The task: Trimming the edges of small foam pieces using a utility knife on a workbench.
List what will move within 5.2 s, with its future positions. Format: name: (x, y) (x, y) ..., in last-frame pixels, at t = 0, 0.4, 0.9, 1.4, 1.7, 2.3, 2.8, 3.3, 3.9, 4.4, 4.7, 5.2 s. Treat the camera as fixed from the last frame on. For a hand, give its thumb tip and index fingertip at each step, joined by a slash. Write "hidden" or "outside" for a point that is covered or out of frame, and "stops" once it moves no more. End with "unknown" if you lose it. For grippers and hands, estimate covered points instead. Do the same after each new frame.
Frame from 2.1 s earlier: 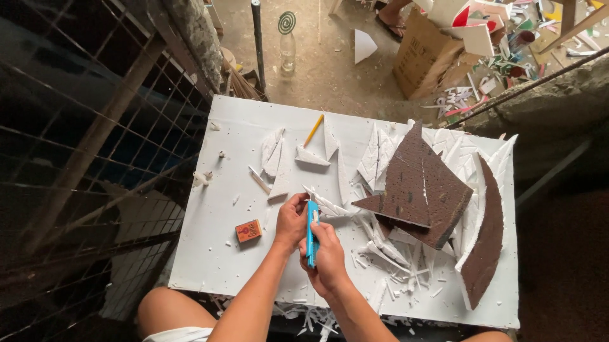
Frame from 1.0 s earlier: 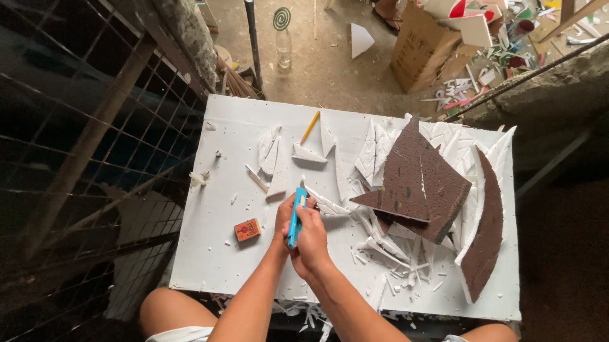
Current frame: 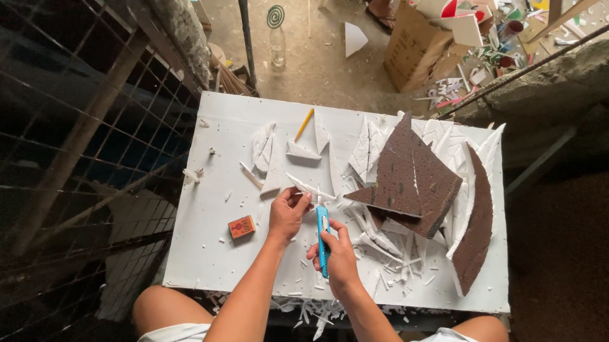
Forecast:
blue utility knife: (323, 236) (343, 218) (324, 228) (321, 230) (319, 230) (317, 225) (316, 228) (315, 222) (313, 223) (342, 220) (331, 223) (340, 221)
right hand: (324, 231)/(322, 223) (340, 227)/(346, 211) (325, 229)/(328, 210) (323, 230)/(325, 210) (321, 227)/(322, 209) (319, 222)/(320, 204) (318, 223)/(320, 207) (316, 217)/(318, 202) (315, 218)/(314, 202) (340, 224)/(347, 206) (329, 236)/(332, 209) (340, 232)/(344, 208)

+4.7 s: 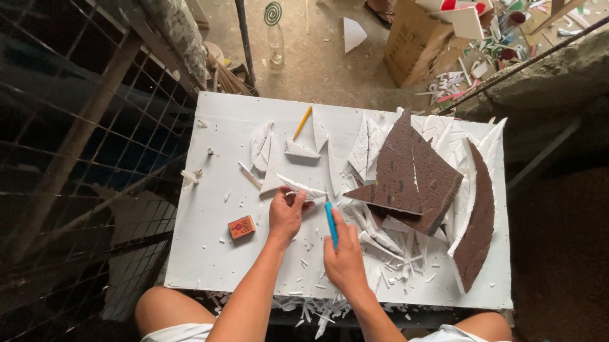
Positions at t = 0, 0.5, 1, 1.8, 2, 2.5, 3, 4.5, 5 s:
blue utility knife: (331, 222) (340, 220) (321, 220) (319, 214) (319, 214) (318, 214) (319, 214) (329, 215) (344, 241)
right hand: (329, 236)/(332, 208) (340, 231)/(344, 207) (325, 240)/(325, 212) (327, 239)/(324, 210) (328, 238)/(325, 210) (326, 238)/(323, 211) (327, 237)/(324, 210) (336, 237)/(335, 211) (350, 241)/(340, 234)

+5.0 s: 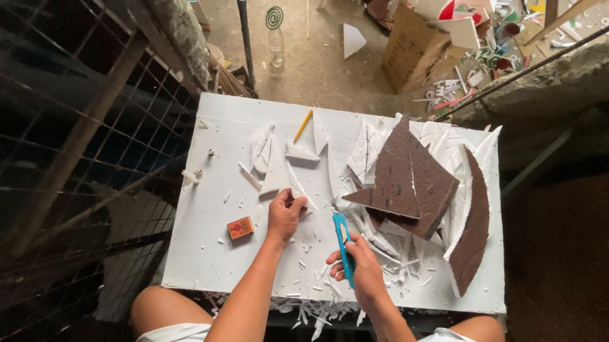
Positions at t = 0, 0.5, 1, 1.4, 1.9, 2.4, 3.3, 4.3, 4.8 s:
blue utility knife: (344, 243) (320, 251) (341, 213) (320, 212) (317, 208) (314, 201) (318, 197) stops
right hand: (349, 244)/(340, 237) (320, 252)/(315, 247) (341, 226)/(341, 200) (326, 231)/(323, 206) (324, 229)/(320, 204) (324, 221)/(319, 200) (328, 217)/(321, 197) (330, 217)/(323, 198) (332, 213)/(327, 195)

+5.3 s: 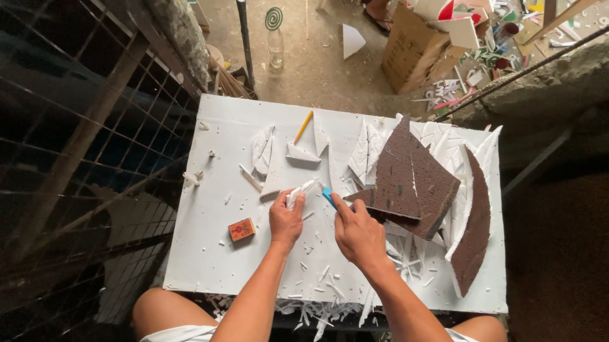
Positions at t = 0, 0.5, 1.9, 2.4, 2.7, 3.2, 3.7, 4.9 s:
blue utility knife: (328, 197) (343, 175) (316, 220) (314, 216) (314, 215) (315, 208) (317, 207) (324, 203)
right hand: (340, 216)/(333, 197) (324, 181)/(337, 182) (318, 237)/(319, 211) (317, 234)/(318, 208) (317, 234)/(319, 208) (319, 225)/(321, 204) (321, 225)/(322, 204) (328, 220)/(329, 200)

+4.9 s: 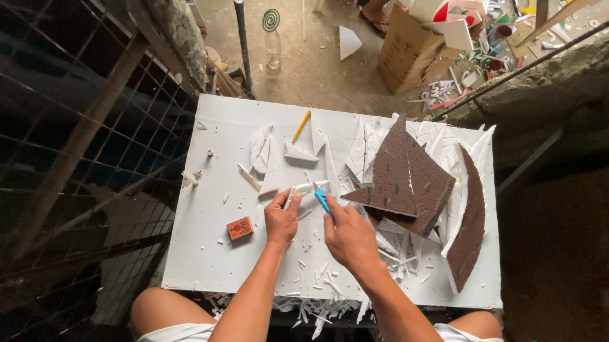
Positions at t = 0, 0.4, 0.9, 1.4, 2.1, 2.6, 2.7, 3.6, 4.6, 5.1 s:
blue utility knife: (323, 200) (346, 212) (311, 221) (310, 220) (354, 219) (340, 203) (344, 204) (331, 232) (309, 138) (256, 166)
pointed white foam piece with brown back: (305, 188) (306, 186) (307, 187) (309, 188) (309, 186) (320, 199) (319, 204) (319, 234) (286, 144) (282, 138)
left hand: (298, 194)/(293, 188) (300, 193)/(294, 187) (299, 192)/(296, 186) (298, 194)/(295, 186) (300, 193)/(295, 186) (305, 203)/(302, 197) (303, 207)/(301, 204) (322, 212)/(322, 211) unknown
right hand: (327, 217)/(328, 198) (349, 213)/(347, 199) (312, 222)/(311, 204) (312, 219)/(309, 202) (342, 225)/(346, 212) (314, 210)/(328, 212) (315, 214)/(329, 215) (313, 249)/(325, 245) (296, 154)/(305, 149) (267, 176)/(268, 165)

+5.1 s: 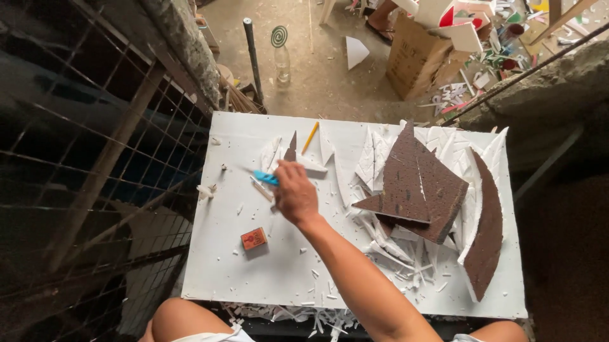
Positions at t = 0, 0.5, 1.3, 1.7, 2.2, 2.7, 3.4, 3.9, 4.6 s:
blue utility knife: (266, 178) (319, 188) (334, 205) (337, 199) (337, 207) (325, 214) (322, 214) (322, 210) (321, 206)
white wedge-shaped foam piece: (311, 167) (318, 185) (330, 217) (311, 209) (312, 209) (313, 205) stops
right hand: (277, 187)/(278, 176) (329, 202)/(329, 196) (338, 223)/(336, 213) (330, 205)/(330, 193) (332, 225)/(330, 209) (330, 236)/(327, 207) (329, 236)/(324, 207) (330, 232)/(324, 206) (328, 226)/(321, 202)

